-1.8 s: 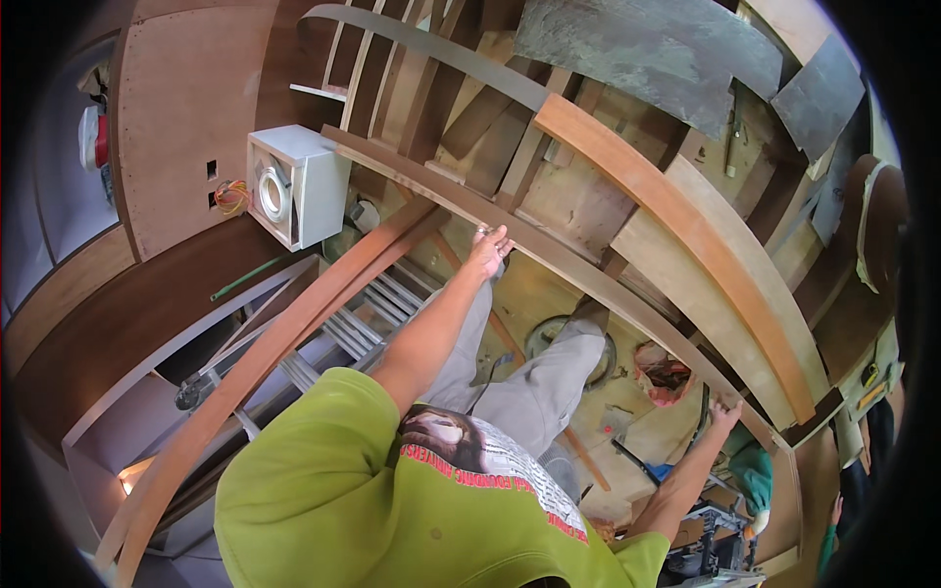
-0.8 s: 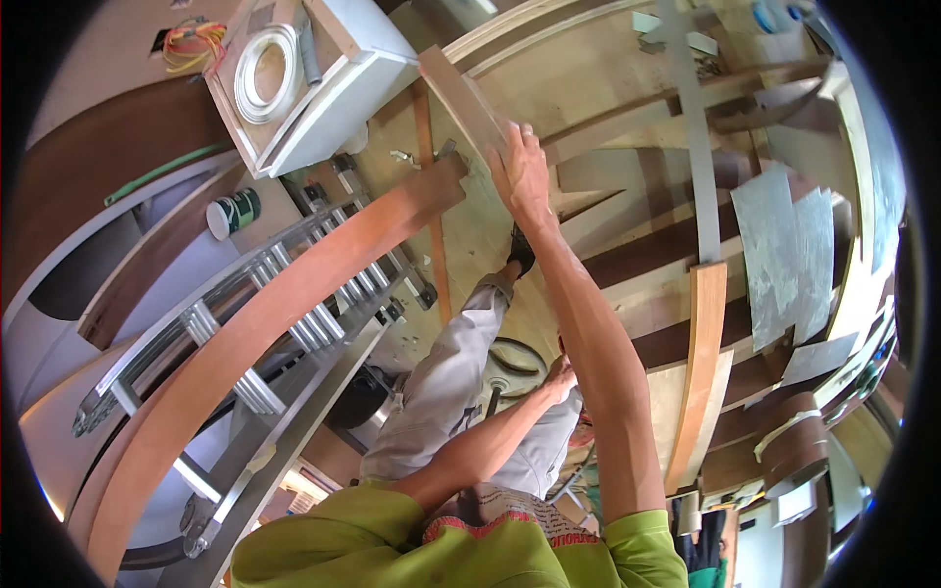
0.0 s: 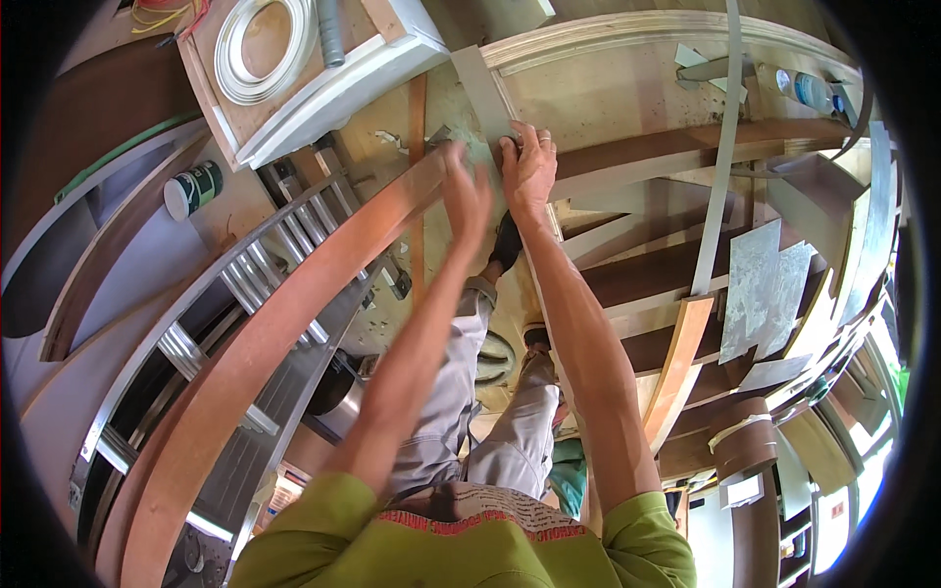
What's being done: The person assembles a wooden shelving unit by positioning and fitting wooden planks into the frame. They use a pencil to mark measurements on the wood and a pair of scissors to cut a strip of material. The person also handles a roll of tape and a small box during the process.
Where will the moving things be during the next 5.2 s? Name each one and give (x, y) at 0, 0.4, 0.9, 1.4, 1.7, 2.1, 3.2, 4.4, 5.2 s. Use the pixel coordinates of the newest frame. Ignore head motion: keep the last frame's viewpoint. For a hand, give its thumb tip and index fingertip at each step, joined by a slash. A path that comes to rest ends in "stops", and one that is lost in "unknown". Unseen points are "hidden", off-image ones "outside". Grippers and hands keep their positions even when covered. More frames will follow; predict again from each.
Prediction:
long brown laminate strip: (541, 287) (540, 284) (519, 287) (524, 315) (524, 356) (568, 333) (558, 297) (551, 285) (549, 290)
left hand: (481, 163)/(463, 143) (475, 75)/(466, 47) (445, 58)/(434, 30) (434, 33)/(423, 13) (428, 26)/(419, 6) (437, 56)/(425, 32) (443, 67)/(434, 43) stops
right hand: (509, 141)/(517, 125) (509, 146)/(519, 130) (530, 329)/(520, 319) (538, 345)/(535, 330) (558, 437)/(560, 430) (591, 466)/(596, 456) (587, 451)/(585, 448) (585, 443)/(582, 438) (585, 438)/(582, 437)

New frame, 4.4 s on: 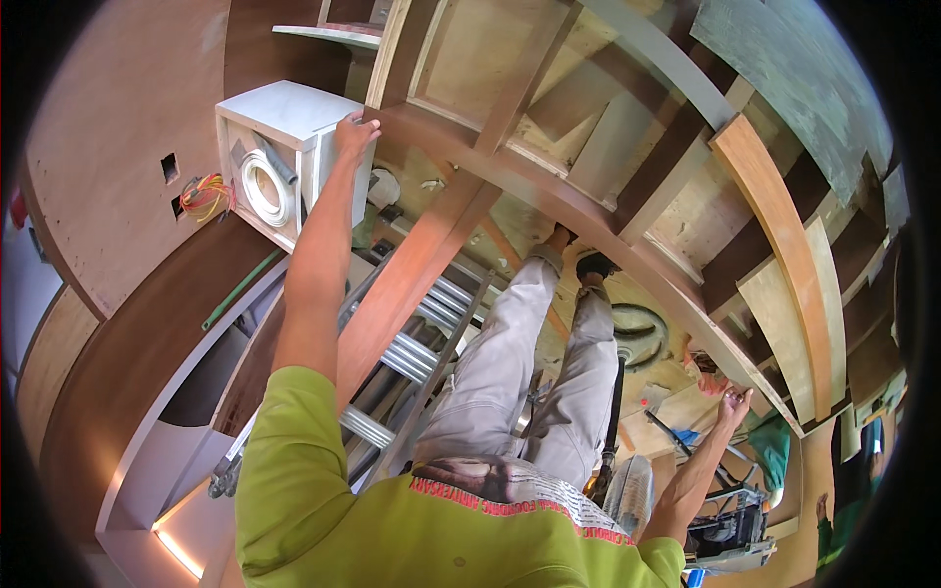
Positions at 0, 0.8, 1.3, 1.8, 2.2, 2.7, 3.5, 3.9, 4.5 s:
long brown laminate strip: (588, 219) (591, 225) (595, 231) (599, 237) (602, 238) (602, 240) (620, 268) (660, 327) (734, 480)
left hand: (377, 122)/(367, 113) (381, 118)/(369, 109) (376, 119)/(364, 109) (374, 118)/(362, 108) (375, 117)/(363, 109) (374, 119)/(359, 109) (351, 117)/(340, 107) (337, 124)/(323, 111) (496, 172)/(498, 127)
right hand: (752, 389)/(748, 384) (751, 383)/(746, 384) (744, 371)/(739, 370) (742, 369)/(739, 365) (743, 370)/(740, 366) (742, 373)/(740, 368) (744, 380)/(742, 374) (737, 414)/(740, 410) (760, 523)/(766, 507)

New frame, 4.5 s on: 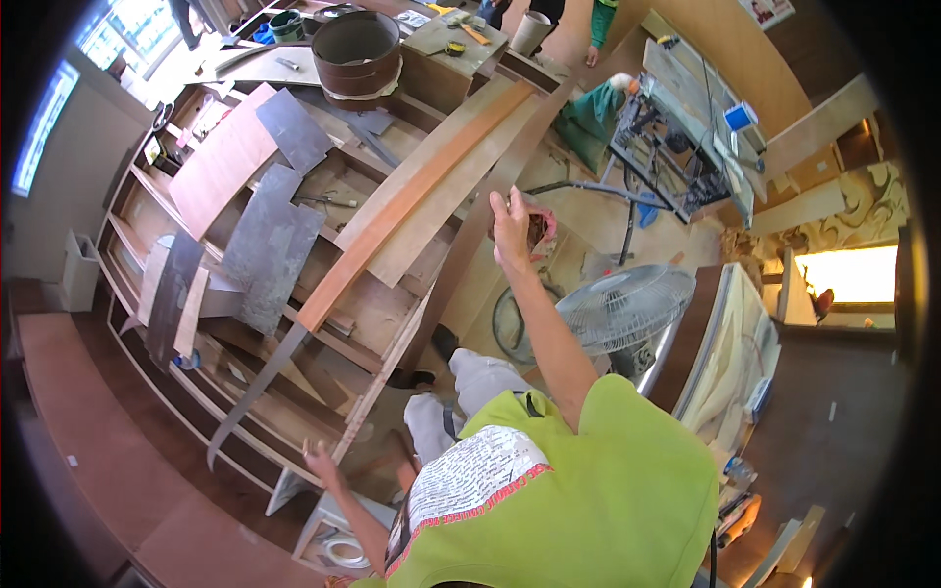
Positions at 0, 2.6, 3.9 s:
long brown laminate strip: (448, 275) (141, 196) (404, 224)
right hand: (495, 192)/(503, 182) (549, 68)/(527, 48) (463, 169)/(439, 183)

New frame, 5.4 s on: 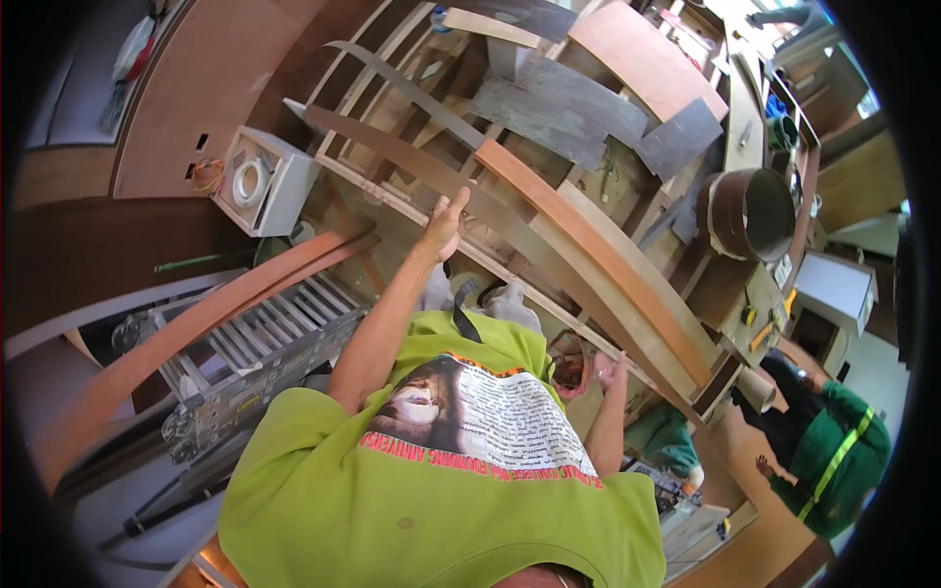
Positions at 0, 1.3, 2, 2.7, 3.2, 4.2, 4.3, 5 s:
long brown laminate strip: (518, 232) (458, 246) (438, 231) (435, 227) (438, 231) (436, 230) (436, 230) (441, 235)
left hand: (464, 191)/(472, 186) (430, 253)/(438, 255) (330, 176)/(314, 174) (317, 167)/(312, 160) stops
right hand: (624, 349)/(615, 350) (405, 217)/(411, 216) (412, 217)/(415, 212) (418, 218)/(419, 217) (419, 217)/(420, 216) (398, 214)/(401, 197) (391, 213)/(394, 194) (382, 210)/(379, 193)

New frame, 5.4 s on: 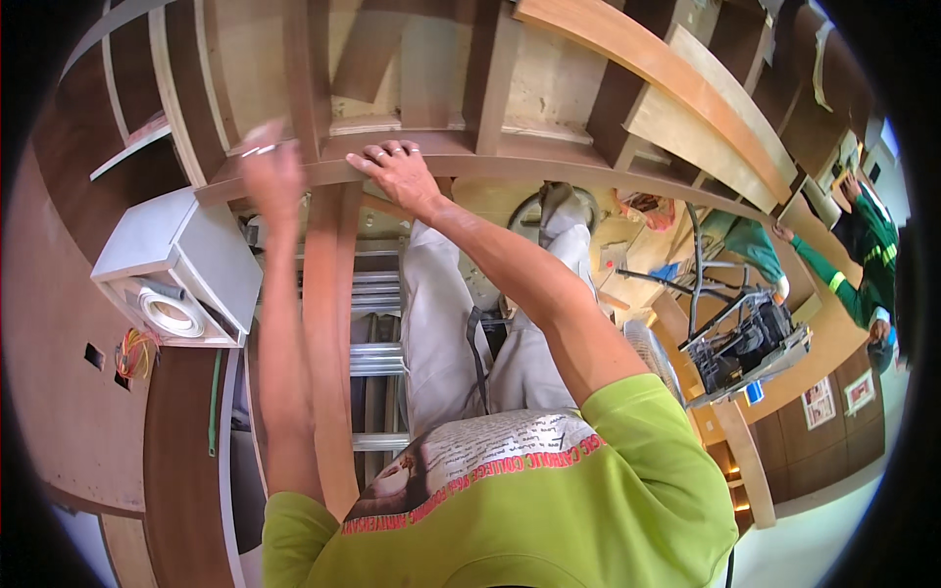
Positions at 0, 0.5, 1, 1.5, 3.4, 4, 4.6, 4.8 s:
long brown laminate strip: (500, 166) (559, 167) (568, 169) (600, 167) (695, 177) (730, 202) (746, 212) (752, 216)
left hand: (291, 145)/(279, 129) (472, 150)/(461, 136) (465, 148)/(459, 139) (450, 145)/(443, 137) (679, 176)/(682, 164) (681, 184)/(682, 171) (772, 224)/(780, 221) (774, 223)/(786, 215)
right hand: (376, 178)/(356, 157) (361, 173)/(349, 159) (605, 194)/(600, 198) (603, 169)/(601, 178) (801, 398)/(800, 399) (757, 220)/(757, 226) (753, 212)/(753, 219) (753, 211)/(752, 219)

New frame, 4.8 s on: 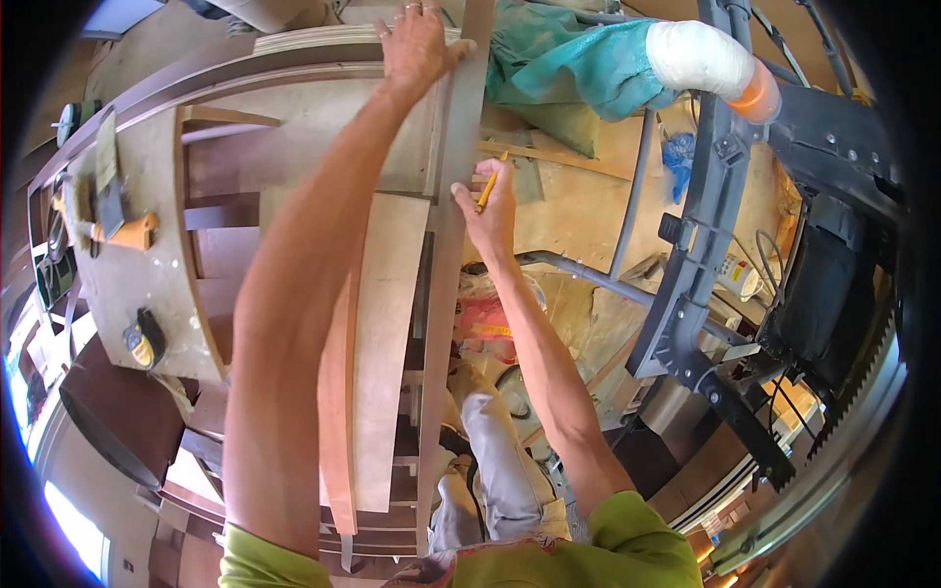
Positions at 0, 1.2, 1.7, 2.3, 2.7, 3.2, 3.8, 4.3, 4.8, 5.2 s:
long brown laminate strip: (440, 301) (444, 287) (446, 281) (447, 280) (447, 279) (446, 280) (445, 281) (444, 304) (445, 294) (449, 289)
yellow pencil: (490, 185) (511, 33) (507, 31) (511, 41) (507, 32) (510, 32) (527, 54) (506, 42) (514, 40) outside
left hand: (474, 43)/outside (467, 54)/(432, 21) (470, 53)/(467, 22) (470, 51)/(467, 22) (470, 52)/(468, 23) (469, 52)/(464, 21) (467, 49)/(465, 18) (443, 30)/(438, 1) (476, 276)/(469, 240) (477, 310)/(438, 259)
right hand: (457, 187)/(483, 168) (498, 23)/(485, 30) (494, 23)/(477, 26) (505, 30)/(490, 36) (496, 25)/(479, 28) (498, 26)/(489, 31) (536, 39)/(524, 48) (484, 45)/(490, 53) (492, 42)/(503, 54) (495, 7)/(508, 22)

